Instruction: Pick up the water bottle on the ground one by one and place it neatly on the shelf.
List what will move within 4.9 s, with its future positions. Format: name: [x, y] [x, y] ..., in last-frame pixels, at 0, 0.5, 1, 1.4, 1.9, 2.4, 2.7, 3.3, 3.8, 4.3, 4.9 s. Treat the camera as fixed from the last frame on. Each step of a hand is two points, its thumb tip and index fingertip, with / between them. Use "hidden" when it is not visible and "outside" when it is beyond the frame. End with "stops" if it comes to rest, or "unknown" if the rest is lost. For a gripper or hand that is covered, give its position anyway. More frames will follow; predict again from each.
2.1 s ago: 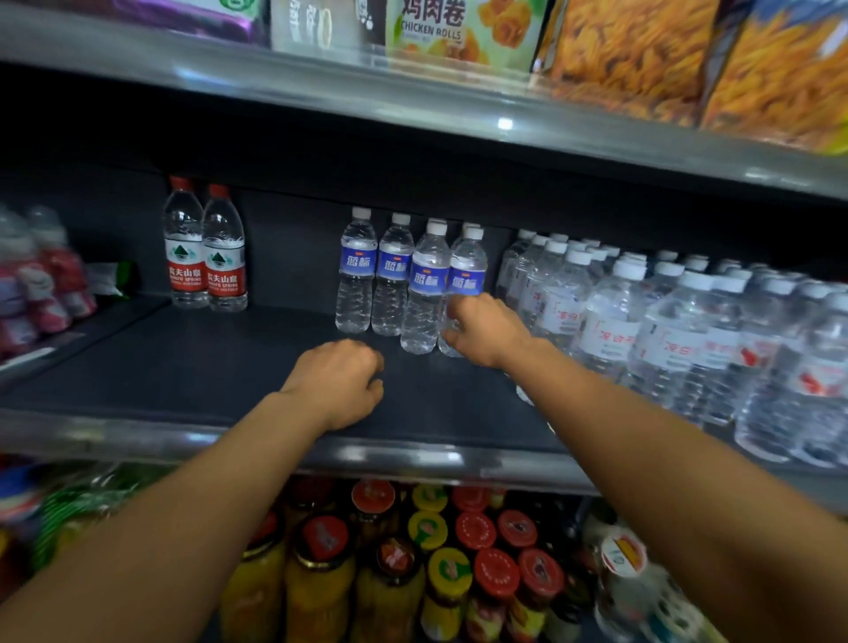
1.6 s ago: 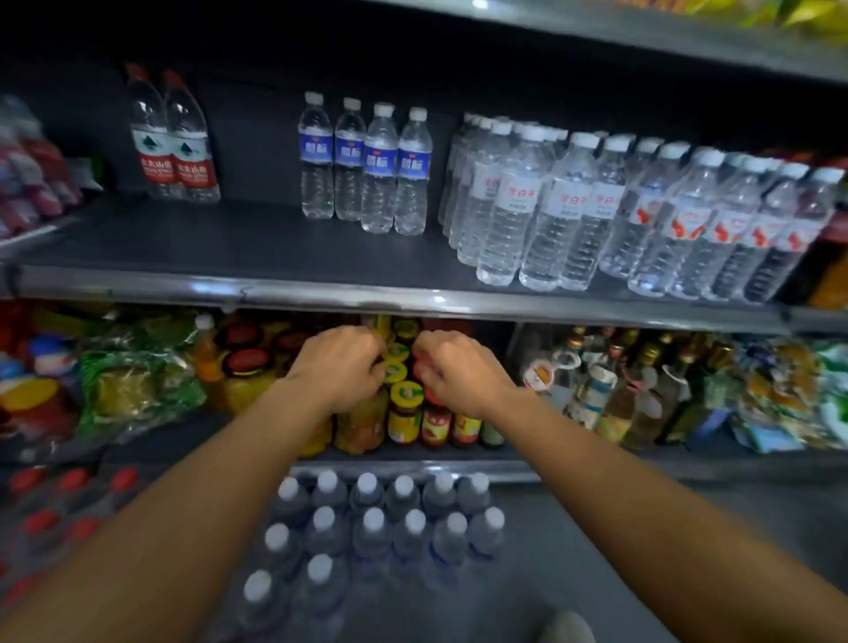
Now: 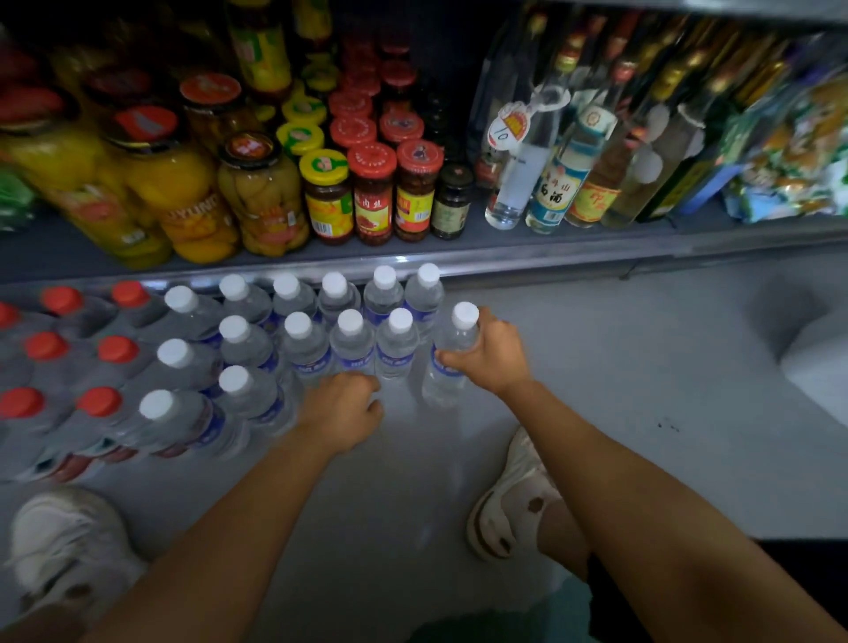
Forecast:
blue-label water bottle: [450, 355] [421, 233] hidden outside outside outside outside outside stops
left hand: [376, 398]/[369, 395] [309, 246]/[312, 238] outside outside outside outside outside outside [136, 92]/[153, 92] [330, 418]/[325, 423] [352, 402]/[350, 403]
right hand: [439, 352]/[463, 321] [408, 196]/[450, 119] unknown

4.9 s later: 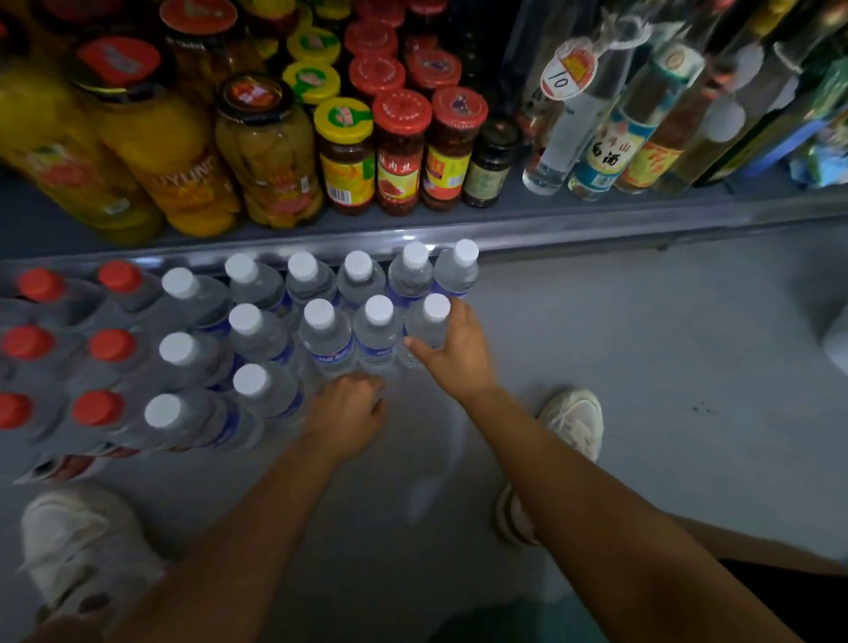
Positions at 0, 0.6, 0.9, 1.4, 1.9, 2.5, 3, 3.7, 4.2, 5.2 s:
blue-label water bottle: [427, 330] [443, 378] [399, 328] hidden hidden outside outside outside outside outside
left hand: [380, 397]/[377, 398] [365, 390]/[360, 390] [298, 319]/[298, 300] unknown
right hand: [406, 342]/[438, 305] [427, 356]/[458, 319] [372, 264]/[446, 204] unknown

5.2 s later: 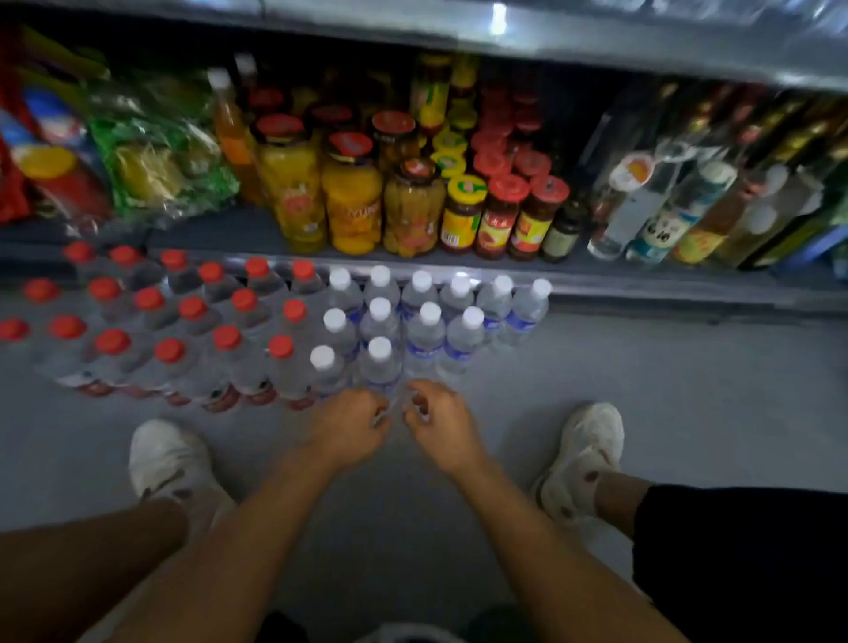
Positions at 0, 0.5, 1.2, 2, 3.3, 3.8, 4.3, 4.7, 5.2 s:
blue-label water bottle: [379, 370] [380, 371] [410, 390] outside outside outside stops
left hand: [385, 420]/[374, 427] [361, 440]/[355, 443] [365, 412]/[357, 414] outside outside outside [410, 17]/[409, 12] [373, 330]/[365, 331] [303, 428]/[301, 424]
right hand: [404, 413]/[405, 396] [366, 387]/[396, 348] [391, 384]/[418, 349] outside outside outside [477, 34]/[479, 14] [414, 326]/[412, 311] [323, 400]/[345, 360]

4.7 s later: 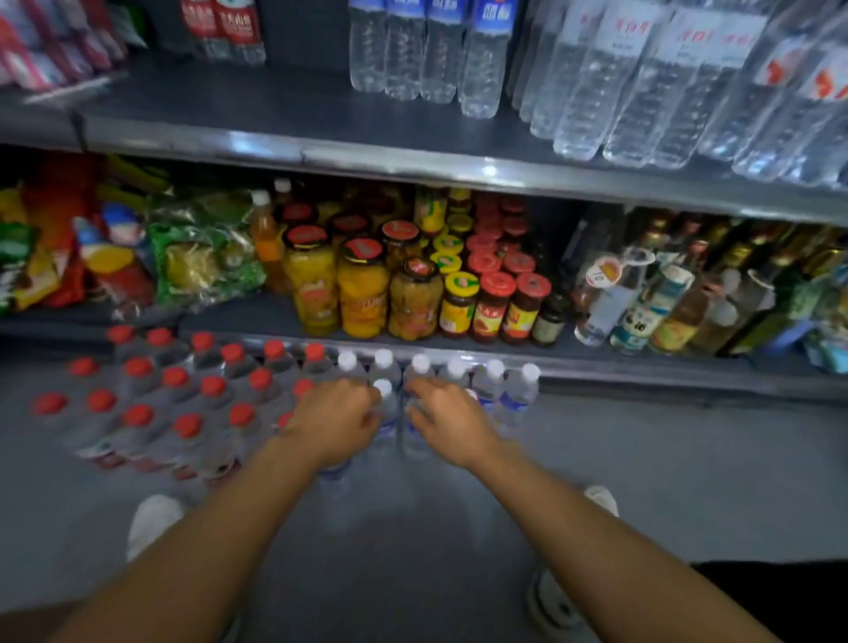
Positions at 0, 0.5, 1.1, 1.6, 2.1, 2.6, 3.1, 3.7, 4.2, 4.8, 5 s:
blue-label water bottle: [334, 467] [335, 457] [345, 465] [397, 353] [460, 134] outside [444, 20] [446, 23] [447, 38] stops
left hand: [375, 409]/[367, 410] [303, 504]/[301, 500] [301, 486]/[296, 484] [357, 353]/[351, 351] [396, 98]/[392, 100] outside/[378, 6] [388, 29]/[386, 32] [391, 38]/[394, 38] [400, 98]/[398, 95] [433, 384]/[435, 373] [430, 435]/[431, 428]
right hand: [412, 406]/[410, 392] [325, 475]/[347, 437] [326, 467]/[351, 435] [375, 332]/[411, 316] [443, 53]/[489, 54] outside outside outside [427, 109]/[429, 73] [480, 393]/[476, 379] [473, 443]/[471, 423]

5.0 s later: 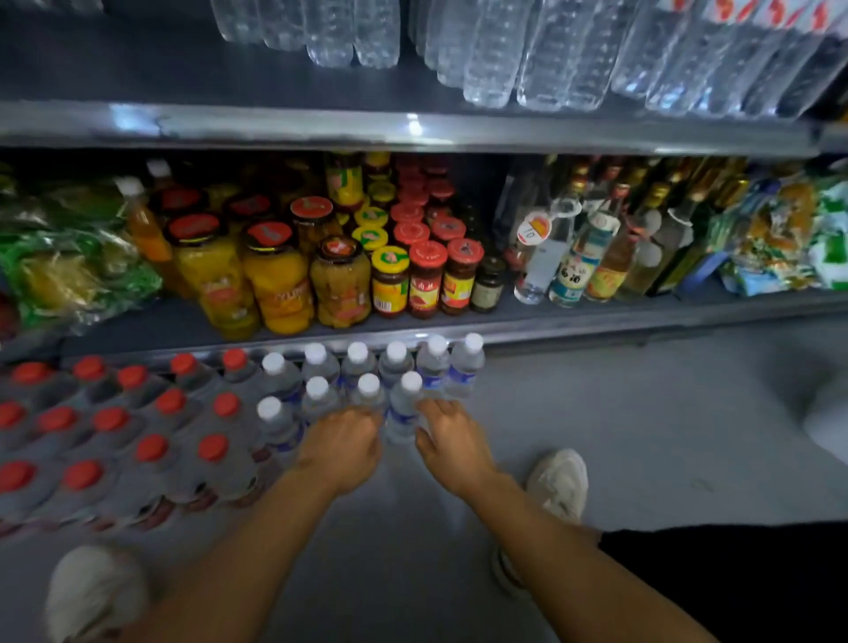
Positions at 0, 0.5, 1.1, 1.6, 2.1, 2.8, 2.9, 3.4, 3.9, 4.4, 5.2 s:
blue-label water bottle: [404, 406] [409, 405] [418, 429] [389, 285] outside outside outside outside outside stops
left hand: [373, 432]/[375, 422] [378, 458]/[380, 449] [361, 450]/[361, 443] [330, 281]/[331, 270] outside outside outside outside [209, 53]/[206, 38] [300, 335]/[307, 324] [334, 497]/[334, 482]
right hand: [420, 430]/[417, 408] [403, 419]/[420, 386] [405, 426]/[425, 405] [358, 248]/[401, 235] outside outside outside outside outside [362, 348]/[352, 332] [368, 427]/[386, 395]

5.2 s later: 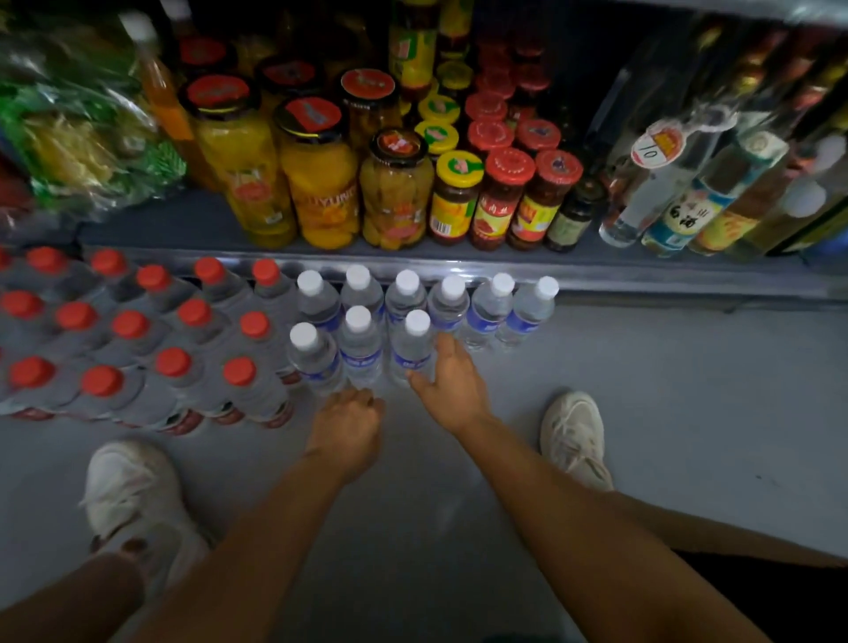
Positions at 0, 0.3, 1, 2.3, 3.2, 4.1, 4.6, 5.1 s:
blue-label water bottle: [412, 347] [411, 347] [429, 317] outside outside outside outside outside
left hand: [367, 439]/[367, 423] [349, 461]/[356, 440] [338, 394]/[343, 369] outside outside outside outside outside
right hand: [411, 370]/[434, 336] [393, 355]/[427, 324] [404, 306]/[453, 264] outside outside outside outside outside

